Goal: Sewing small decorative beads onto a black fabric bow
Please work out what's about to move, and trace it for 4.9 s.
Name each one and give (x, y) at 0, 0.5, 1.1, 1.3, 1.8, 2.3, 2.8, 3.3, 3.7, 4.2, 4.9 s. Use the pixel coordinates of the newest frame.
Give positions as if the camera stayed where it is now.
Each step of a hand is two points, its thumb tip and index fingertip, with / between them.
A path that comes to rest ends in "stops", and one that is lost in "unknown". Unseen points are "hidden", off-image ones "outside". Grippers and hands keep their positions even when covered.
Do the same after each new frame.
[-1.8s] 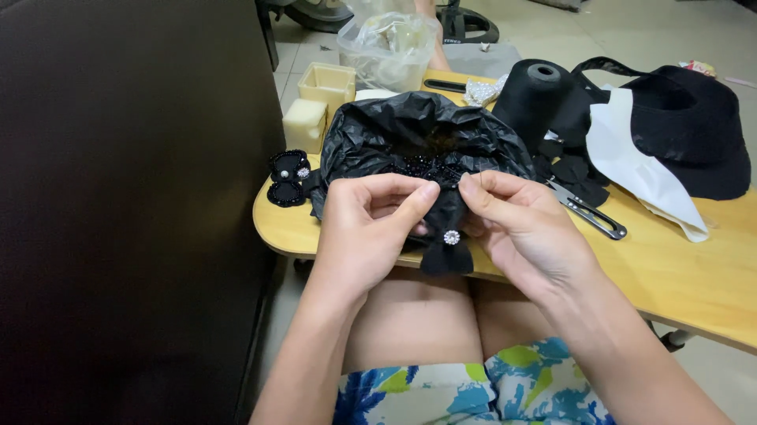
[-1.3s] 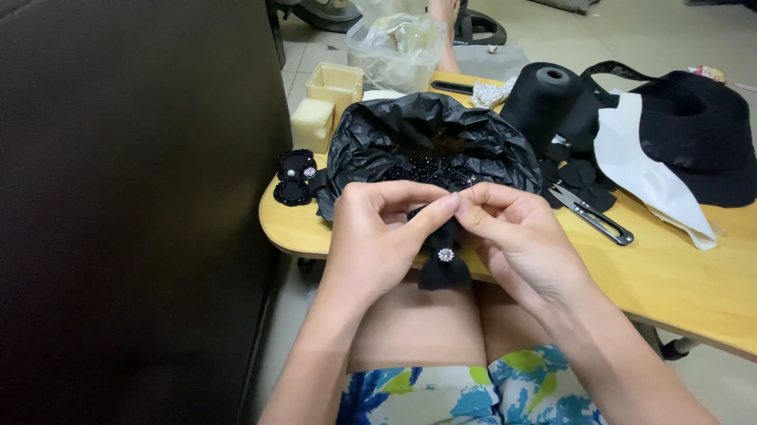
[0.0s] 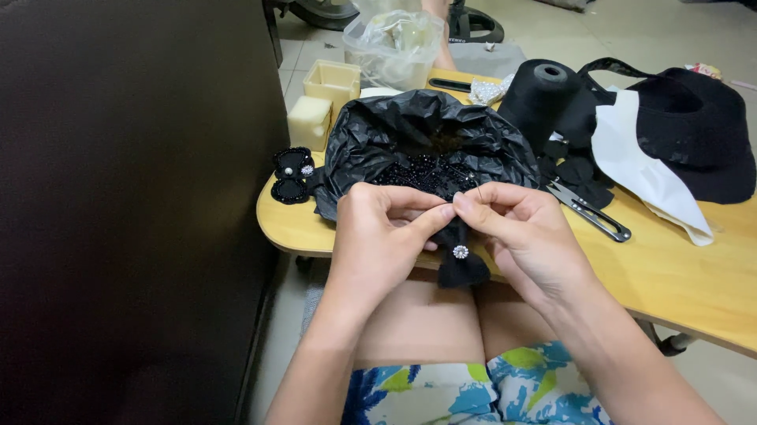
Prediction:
black fabric bow with rhinestone center: (460, 251) (469, 246) (448, 218) (452, 220) (439, 250) (403, 236) (410, 267) (479, 315) stops
thin sewing needle with thread: (477, 189) (475, 186) (473, 182) (478, 186) (506, 170) (533, 155) (560, 141) (505, 165) (467, 181) (467, 150) (485, 189)
left hand: (445, 213)/(446, 202) (439, 213)/(445, 202) (413, 190)/(416, 182) (417, 192)/(419, 183) (435, 201)/(433, 195) (394, 195)/(391, 194) (414, 225)/(410, 225) (427, 242)/(427, 252) (407, 199)/(410, 193) (391, 181)/(397, 183) (384, 189)/(408, 188)
right hand: (457, 197)/(456, 203) (464, 195)/(464, 199) (454, 201)/(452, 196) (460, 201)/(456, 199) (440, 231)/(437, 229) (573, 145)/(560, 146) (586, 143)/(577, 146) (517, 180)/(507, 188) (474, 193)/(466, 190) (476, 164)/(466, 165) (500, 203)/(494, 195)

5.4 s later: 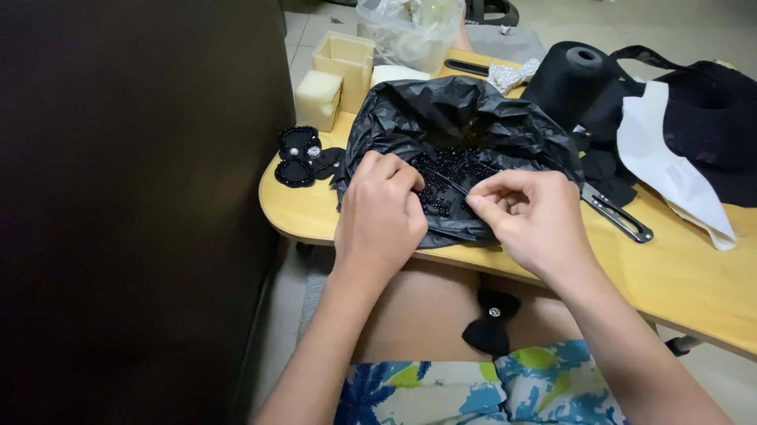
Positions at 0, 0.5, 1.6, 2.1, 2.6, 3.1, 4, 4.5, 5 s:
thin sewing needle with thread: (460, 191) (456, 200) (456, 188) (450, 188) (459, 192) (460, 210) (458, 209) (456, 210) (450, 200)
right hand: (483, 209)/(478, 199) (476, 212)/(470, 204) (477, 203)/(471, 194) (473, 200)/(465, 190) (481, 206)/(473, 195) (486, 225)/(477, 215) (485, 224)/(474, 214) (481, 223)/(472, 213) (471, 209)/(459, 202)

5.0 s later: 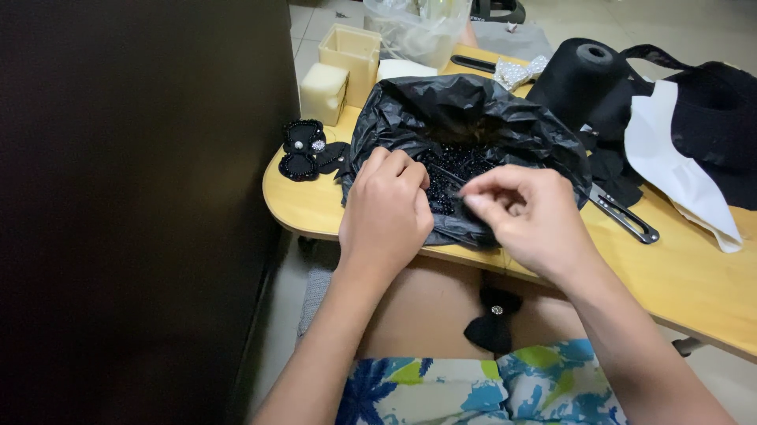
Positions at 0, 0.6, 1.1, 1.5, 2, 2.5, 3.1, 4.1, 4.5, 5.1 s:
black fabric bow with rhinestone center: (497, 311) (497, 311) (497, 311) (497, 311) (497, 311) (497, 311) (497, 311) (497, 311) (497, 311) (457, 302)
thin sewing needle with thread: (455, 196) (468, 182) (457, 197) (458, 198) (451, 196) (457, 192) (461, 198) (486, 156) (505, 137) hidden
black plastic bag of beads: (462, 157) (465, 156) (464, 158) (466, 158) (465, 157) (464, 157) (465, 157) (479, 158) stops
left hand: (411, 187)/(422, 195) (406, 187)/(422, 191) (408, 187)/(421, 193) (408, 187)/(422, 193) (409, 188)/(421, 194) (409, 188)/(420, 193) (410, 189)/(422, 193) (465, 154)/(481, 148) (512, 163)/(518, 157) (512, 219)/(512, 224)
right hand: (477, 205)/(464, 197) (492, 198)/(484, 187) (482, 211)/(472, 202) (481, 211)/(472, 201) (467, 208)/(460, 195) (484, 202)/(472, 194) (483, 209)/(473, 202) (500, 173)/(493, 168) (514, 160)/(510, 161) (670, 119)/(654, 129)

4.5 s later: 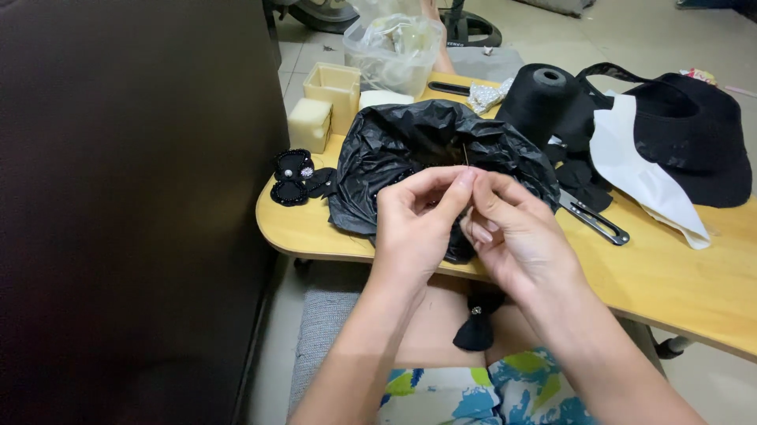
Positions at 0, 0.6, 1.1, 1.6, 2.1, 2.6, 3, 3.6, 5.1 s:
black fabric bow with rhinestone center: (475, 312) (437, 310) (454, 275) (415, 270) (407, 264) (419, 231) (436, 222) (463, 166) (479, 182)
left hand: (474, 178)/(478, 173) (478, 229)/(480, 234) (468, 234)/(480, 241) (463, 225)/(465, 243) (450, 222)/(453, 238) (431, 222)/(435, 203) (435, 235)/(436, 221) (467, 201)/(466, 199) (453, 208)/(469, 217)
right hand: (476, 175)/(474, 176) (612, 131)/(602, 140) (617, 138)/(602, 147) (470, 189)/(459, 180) (468, 211)/(471, 235) (486, 213)/(475, 218) (467, 225)/(464, 226) (506, 180)/(502, 188) (499, 221)/(500, 211)

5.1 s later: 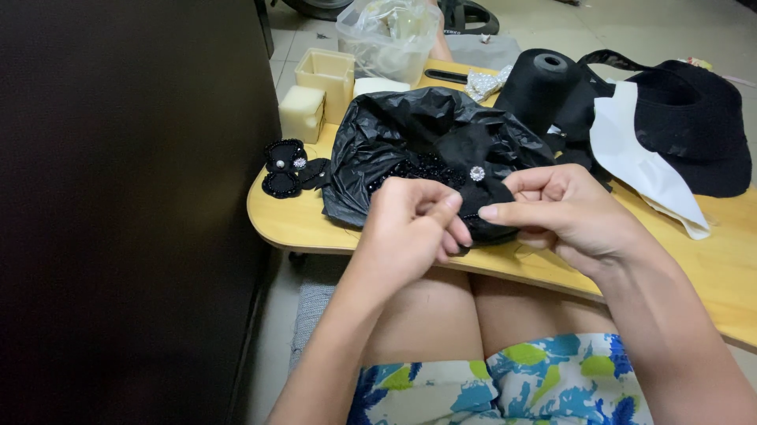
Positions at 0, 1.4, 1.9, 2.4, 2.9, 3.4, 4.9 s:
black fabric bow with rhinestone center: (477, 174) (490, 154) (485, 156) (479, 157) (481, 155) (478, 158) (382, 142)
left hand: (451, 201)/(467, 210) (306, 205)/(331, 195) (391, 184)/(402, 170) (475, 210)/(466, 207) (477, 211)/(473, 204) (476, 215)/(469, 202) (380, 187)/(379, 187)
right hand: (497, 214)/(498, 203) (501, 204)/(548, 195) (496, 203)/(535, 197) (489, 202)/(494, 199) (490, 201)/(500, 199) (486, 205)/(488, 202) (584, 136)/(580, 143)

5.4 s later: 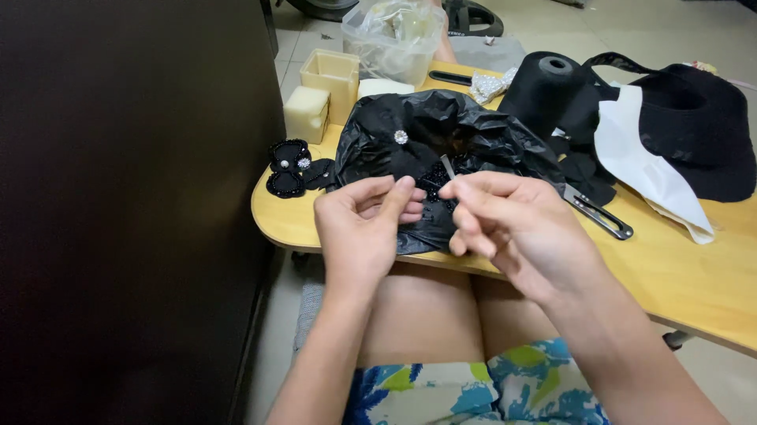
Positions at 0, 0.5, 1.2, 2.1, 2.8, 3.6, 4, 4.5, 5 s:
black fabric bow with rhinestone center: (400, 137) (413, 142) (420, 142) (419, 139) (408, 139) (418, 138) (403, 140) (409, 152) (402, 195)
thin sewing needle with thread: (448, 169) (434, 190) (434, 198) (428, 192) hidden hidden (559, 140) (480, 173) (490, 168)
left hand: (407, 187)/(406, 187) (420, 192)/(416, 189) (425, 194)/(421, 192) (425, 193)/(418, 189) (409, 183)/(425, 174) (417, 181)/(434, 186) (397, 179)/(415, 180) (413, 195)/(413, 185) (433, 216)/(427, 184)
right hand: (466, 185)/(446, 192) (453, 200)/(435, 212) (455, 202)/(434, 214) (436, 201)/(425, 207) (461, 169)/(436, 177) (611, 137)/(627, 128) (584, 131)/(577, 137) (492, 171)/(479, 176) (501, 165)/(489, 167)

